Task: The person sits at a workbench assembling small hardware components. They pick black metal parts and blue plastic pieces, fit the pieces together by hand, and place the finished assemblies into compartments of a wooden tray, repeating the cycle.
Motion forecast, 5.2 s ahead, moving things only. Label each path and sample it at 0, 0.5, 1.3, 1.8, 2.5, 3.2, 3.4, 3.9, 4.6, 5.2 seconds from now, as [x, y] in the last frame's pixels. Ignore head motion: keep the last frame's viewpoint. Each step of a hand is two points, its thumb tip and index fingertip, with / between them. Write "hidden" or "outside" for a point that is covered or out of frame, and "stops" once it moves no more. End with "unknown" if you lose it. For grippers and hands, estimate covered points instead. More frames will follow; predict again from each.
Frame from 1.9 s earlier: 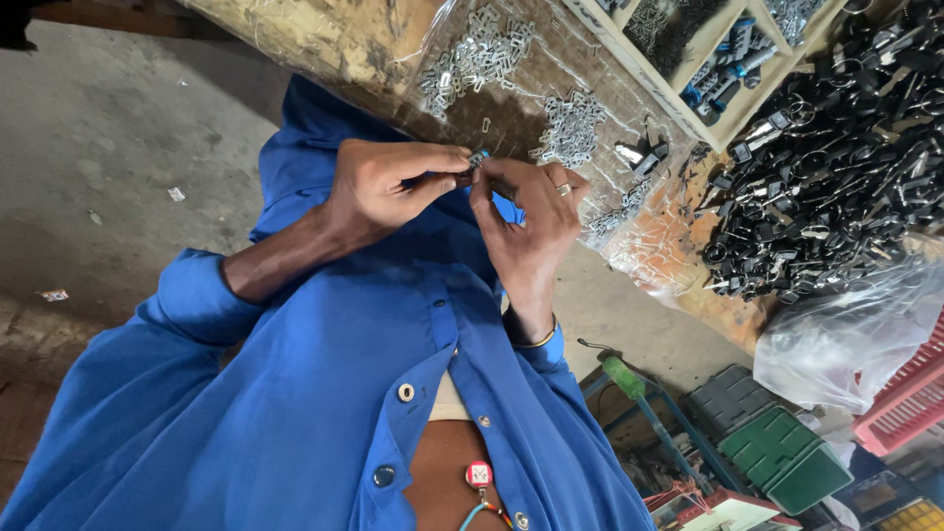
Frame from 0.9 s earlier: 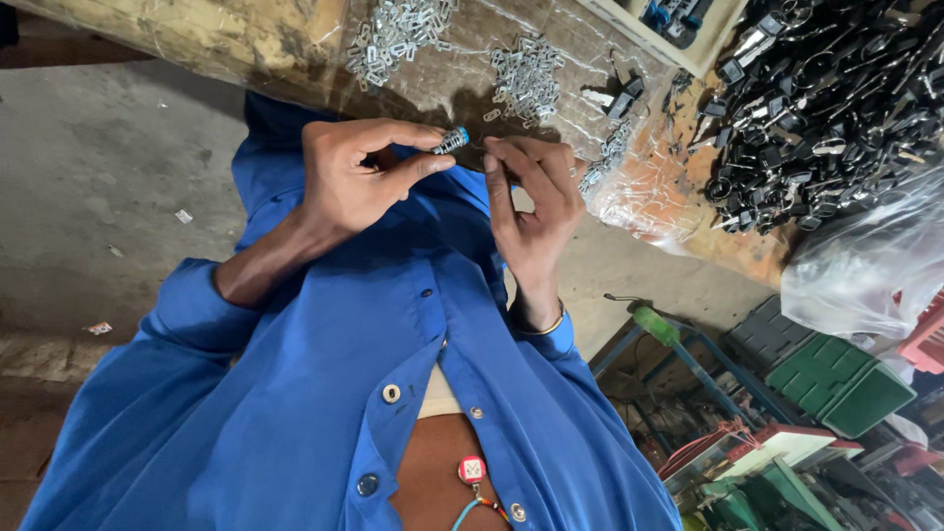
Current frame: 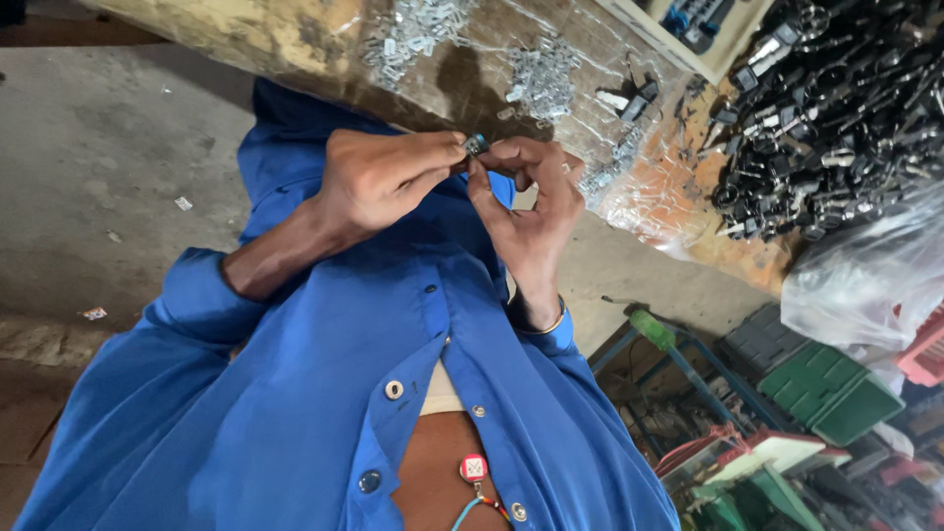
silver lock cylinder with blue cap: [474, 145] [482, 158] [464, 143] [457, 139] [367, 110] [415, 120] [420, 120] [430, 123] [491, 169] [490, 157]
pair of black-headed keys: [631, 102] [631, 102] [631, 102] [631, 102] [631, 102] [631, 102] [631, 102] [631, 102] [629, 109] [555, 168]
left hand: [452, 165]/[454, 150] [466, 174]/[463, 152] [452, 160]/[446, 136] [429, 157]/[437, 142] [358, 128]/[345, 107] [409, 140]/[394, 112] [416, 144]/[401, 116] [408, 146]/[409, 132] [486, 181]/[491, 154] [481, 166]/[484, 139]
right hand: [476, 168]/[494, 153] [587, 172]/[601, 159] [482, 166]/[497, 145] [453, 163]/[475, 140] [400, 135]/[426, 87] [451, 147]/[455, 133] [451, 142]/[455, 132] [431, 151]/[463, 111] [609, 121]/[642, 91] [543, 181]/[559, 155]

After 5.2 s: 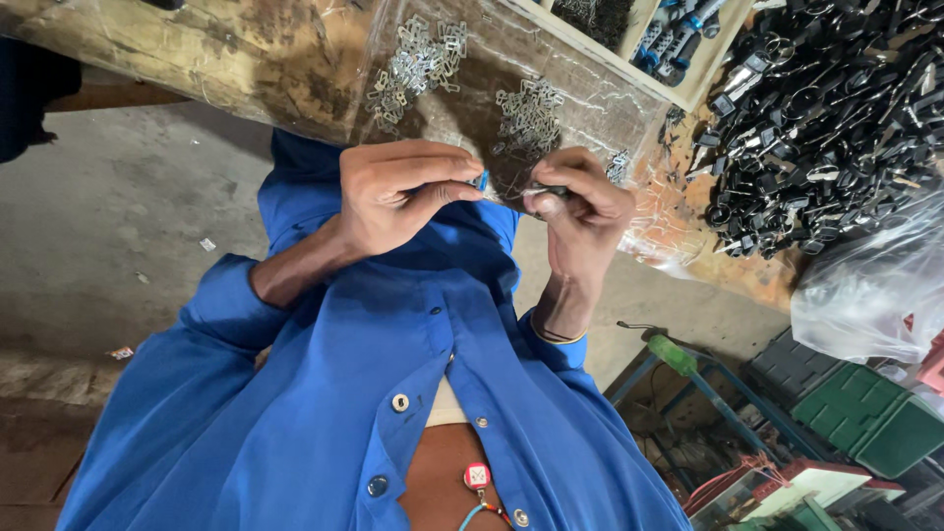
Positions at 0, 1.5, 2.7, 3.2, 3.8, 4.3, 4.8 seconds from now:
pair of black-headed keys: hidden hidden [738, 149] [608, 115] [623, 101] stops
left hand: [472, 189]/[472, 164] [479, 228]/[475, 203] [660, 50]/[669, 40] unknown
right hand: [532, 201]/[545, 177] [765, 151]/[796, 147] [772, 166]/[773, 175] [643, 132]/[675, 117] outside outside outside

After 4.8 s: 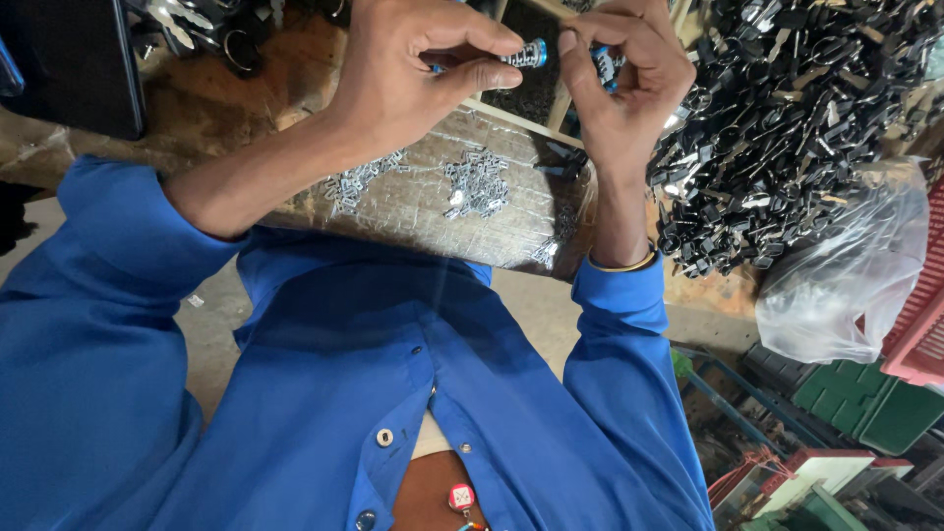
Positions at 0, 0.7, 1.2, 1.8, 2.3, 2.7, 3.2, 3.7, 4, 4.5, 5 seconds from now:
silver lock cylinder with blue cap: [525, 55] [514, 60] [514, 54] [518, 49] [511, 57] [519, 49] [509, 51] [519, 43] [519, 43] [506, 52] [513, 39]
left hand: [511, 76]/[510, 43] [515, 75]/[507, 49] [511, 68]/[504, 41] [513, 68]/[504, 41] [512, 68]/[506, 42] [510, 69]/[503, 42] [513, 67]/[503, 40] [508, 65]/[502, 36] [506, 68]/[500, 38] [508, 70]/[499, 41] [498, 56]/[493, 33]
right hand: [568, 37]/[573, 31] [541, 60]/[534, 48] [540, 56]/[535, 41] [535, 55]/[549, 35] [524, 66]/[527, 47] [550, 57]/[553, 43] [520, 62]/[526, 39] [547, 47]/[564, 40] [548, 36]/[556, 28] [515, 54]/[523, 40] [547, 26]/[561, 14]

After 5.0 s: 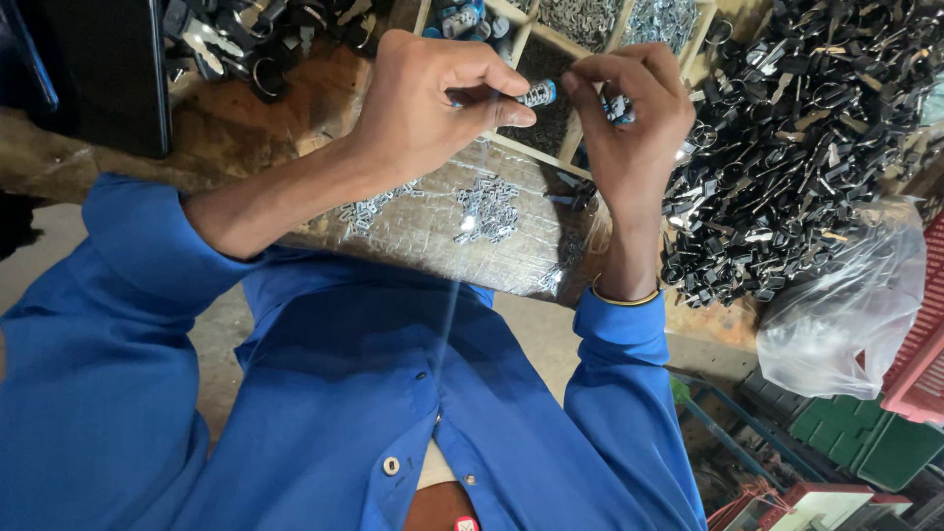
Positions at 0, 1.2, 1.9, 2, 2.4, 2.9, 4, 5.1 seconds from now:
silver lock cylinder with blue cap: [537, 93] [533, 108] [540, 101] [540, 100] [542, 102] [542, 100] [537, 95] [506, 169]
left hand: [522, 108]/[518, 87] [522, 112]/[521, 94] [519, 106]/[518, 91] [521, 107]/[519, 90] [527, 107]/[525, 89] [527, 107]/[524, 89] [519, 102]/[520, 90] [469, 188]/[463, 174]
right hand: [568, 79]/[583, 69] [546, 102]/[591, 41] [543, 115]/[554, 91] [552, 104]/[555, 90] [560, 88]/[569, 83] [562, 86]/[559, 80] [545, 101]/[561, 95] [496, 281]/[517, 277]

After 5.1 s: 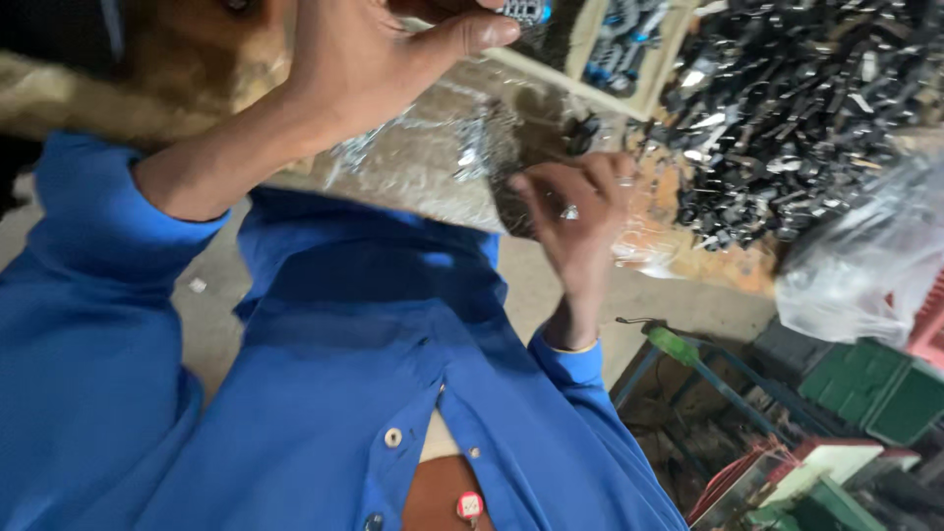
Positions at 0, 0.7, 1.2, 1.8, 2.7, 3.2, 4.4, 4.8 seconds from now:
silver lock cylinder with blue cap: [524, 10] [410, 203] [437, 206] [425, 202] [433, 208] [446, 217] [439, 216] [439, 213]
left hand: [480, 40]/[472, 21] [401, 216]/[392, 192] [428, 223]/[421, 202] [413, 218]/[409, 198] [425, 225]/[417, 206] [429, 239]/[430, 228] [420, 225]/[421, 211] [426, 230]/[423, 210]
right hand: [511, 184]/[533, 177] [443, 235]/[444, 222] [471, 214]/[469, 204] [456, 221]/[466, 191] [467, 229]/[474, 224] [453, 234]/[466, 232] [467, 241]/[475, 236] [452, 224]/[462, 207]

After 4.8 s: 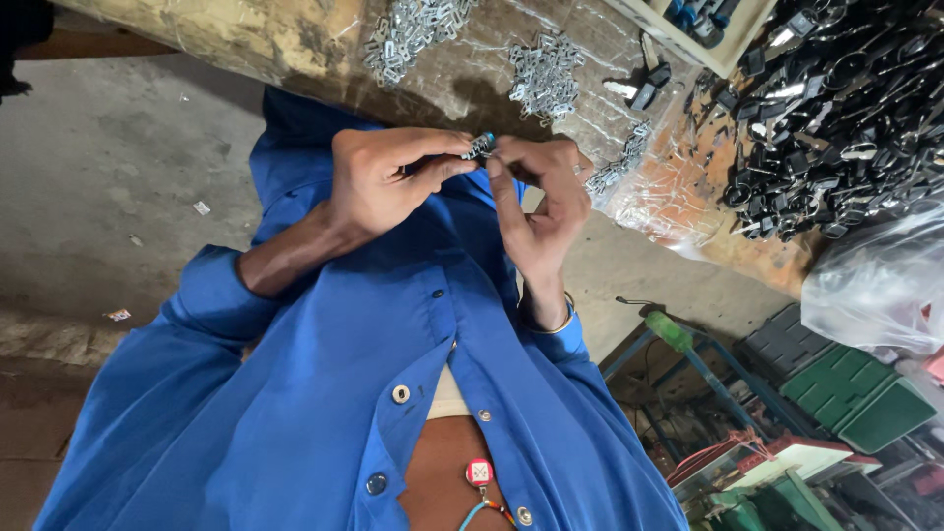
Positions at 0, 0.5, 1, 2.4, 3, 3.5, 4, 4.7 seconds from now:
silver lock cylinder with blue cap: [479, 146] [467, 141] [445, 128] [438, 126] [387, 106] [470, 133] [480, 139] [502, 160]
left hand: [463, 164]/[462, 140] [446, 159]/[446, 138] [429, 149]/[421, 130] [430, 148]/[418, 122] [381, 127]/[364, 105] [459, 156]/[450, 131] [452, 160]/[462, 143] [488, 170]/[484, 151]
right hand: [493, 161]/[507, 142] [478, 163]/[496, 151] [455, 149]/[457, 134] [448, 142]/[467, 129] [408, 145]/[426, 98] [495, 158]/[498, 143] [481, 162]/[503, 146] [562, 195]/[591, 173]

